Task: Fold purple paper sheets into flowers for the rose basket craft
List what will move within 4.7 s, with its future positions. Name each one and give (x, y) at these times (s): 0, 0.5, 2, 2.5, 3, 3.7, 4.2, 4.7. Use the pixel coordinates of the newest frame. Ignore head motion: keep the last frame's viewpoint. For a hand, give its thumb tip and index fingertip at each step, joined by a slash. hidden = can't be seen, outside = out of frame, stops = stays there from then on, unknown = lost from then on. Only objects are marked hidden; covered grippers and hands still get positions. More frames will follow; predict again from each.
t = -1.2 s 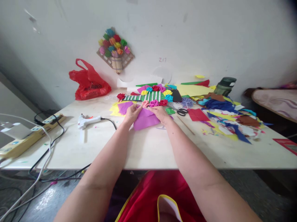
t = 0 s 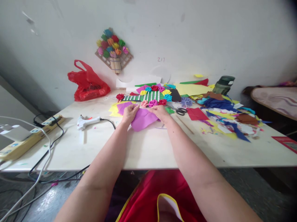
left hand: (140, 105)/(137, 111) (143, 108)/(135, 114) (143, 107)/(137, 114) (140, 106)/(139, 112) (141, 106)/(138, 113) (144, 108)/(144, 114) (146, 109)/(146, 116) (148, 112)/(144, 117)
right hand: (147, 109)/(150, 113) (147, 107)/(148, 111) (142, 116)/(142, 113) (146, 109)/(153, 113) (146, 110)/(148, 112) (147, 112)/(145, 105) (147, 111)/(147, 110) (147, 111)/(148, 111)

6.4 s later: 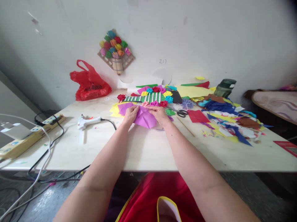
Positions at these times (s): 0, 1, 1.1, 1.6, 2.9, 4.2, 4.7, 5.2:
folded purple paper sheet: (145, 118) (144, 119) (145, 119) (146, 121) (147, 122) (145, 113) (144, 109) (144, 116)
left hand: (140, 106)/(138, 112) (141, 107)/(138, 113) (141, 107)/(138, 113) (144, 108)/(141, 114) (144, 110)/(143, 113) (137, 103)/(136, 109) (135, 103)/(134, 107) (140, 111)/(141, 109)
right hand: (148, 111)/(145, 107) (149, 114)/(143, 111) (149, 112)/(144, 113) (146, 110)/(149, 116) (148, 112)/(153, 115) (151, 104)/(145, 109) (146, 110)/(146, 110) (146, 117)/(147, 116)

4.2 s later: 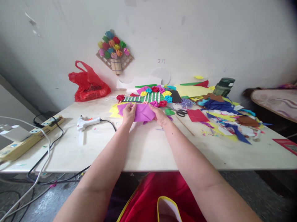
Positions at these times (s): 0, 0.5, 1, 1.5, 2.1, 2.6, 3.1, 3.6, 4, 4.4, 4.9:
left hand: (136, 104)/(135, 109) (134, 104)/(133, 107) (140, 111)/(140, 109) (139, 110)/(135, 112) (140, 110)/(136, 112) (141, 110)/(138, 112) (140, 112)/(139, 112) stops
right hand: (150, 104)/(145, 109) (145, 110)/(145, 110) (146, 117)/(147, 116) (149, 112)/(150, 112) (149, 111)/(151, 112) (149, 111)/(149, 111) (150, 111)/(148, 109) (151, 111)/(147, 108) (150, 111)/(147, 109) (150, 112)/(146, 109) (149, 112)/(145, 109)

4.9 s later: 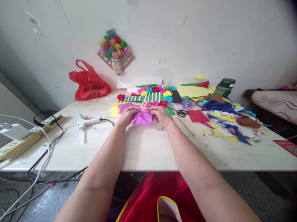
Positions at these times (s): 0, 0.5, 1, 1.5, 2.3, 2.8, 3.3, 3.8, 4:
left hand: (139, 111)/(139, 109) (141, 111)/(140, 108) (144, 112)/(144, 107) (143, 113)/(140, 113) (142, 110)/(139, 114) (143, 111)/(140, 114) (145, 112)/(142, 116) (145, 111)/(142, 115) (144, 109)/(140, 113)
right hand: (150, 112)/(145, 109) (147, 111)/(145, 108) (146, 112)/(148, 114) (147, 113)/(148, 113) (146, 114)/(147, 114) (146, 112)/(148, 115) (146, 113)/(151, 117) (146, 111)/(149, 115) (150, 105)/(150, 112)

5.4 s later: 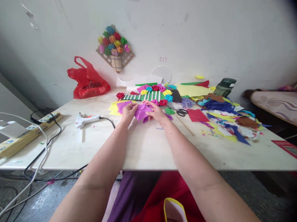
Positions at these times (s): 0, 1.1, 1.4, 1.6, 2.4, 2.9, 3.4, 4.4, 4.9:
left hand: (139, 105)/(139, 105) (141, 113)/(143, 110) (142, 116)/(143, 111) (142, 116)/(143, 113) (143, 117)/(143, 115) (141, 116)/(141, 113) (143, 114)/(140, 112) (143, 109)/(142, 106) (142, 110)/(138, 108)
right hand: (147, 113)/(146, 101) (146, 112)/(144, 106) (146, 112)/(144, 109) (146, 113)/(144, 110) (146, 113)/(145, 111) (147, 113)/(145, 111) (147, 111)/(146, 103) (145, 115)/(148, 115) (146, 115)/(147, 114)

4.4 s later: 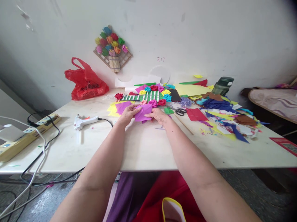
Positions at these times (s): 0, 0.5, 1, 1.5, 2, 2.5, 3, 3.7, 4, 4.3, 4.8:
left hand: (142, 109)/(140, 107) (140, 111)/(136, 109) (141, 112)/(138, 111) (142, 113)/(141, 113) (140, 111)/(141, 109) stops

